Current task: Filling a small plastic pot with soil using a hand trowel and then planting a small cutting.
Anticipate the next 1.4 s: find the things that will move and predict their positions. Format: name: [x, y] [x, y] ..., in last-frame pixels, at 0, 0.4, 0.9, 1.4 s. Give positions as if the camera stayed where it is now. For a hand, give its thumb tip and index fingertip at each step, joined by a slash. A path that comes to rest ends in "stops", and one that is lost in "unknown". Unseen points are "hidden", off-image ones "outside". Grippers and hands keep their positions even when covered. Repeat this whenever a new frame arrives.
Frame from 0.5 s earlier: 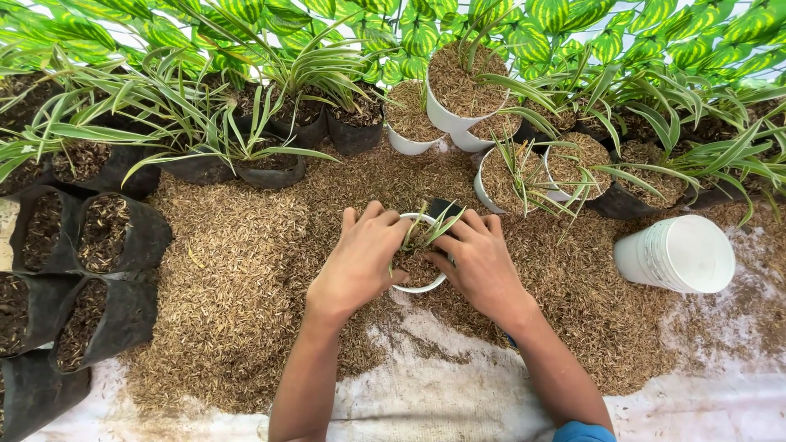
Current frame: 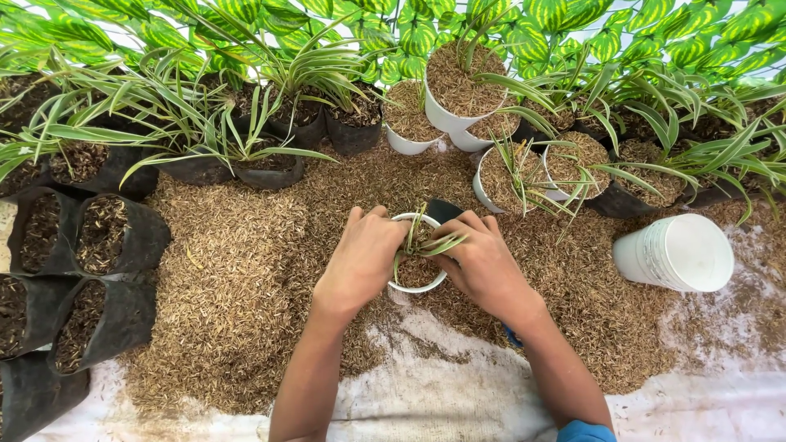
left hand: [398, 260]/[403, 244] [397, 252]/[396, 250] [401, 246]/[403, 245] [345, 199]/[359, 184]
right hand: [433, 259]/[430, 255] [434, 250]/[431, 244] [436, 251]/[424, 245] [473, 290]/[491, 263]

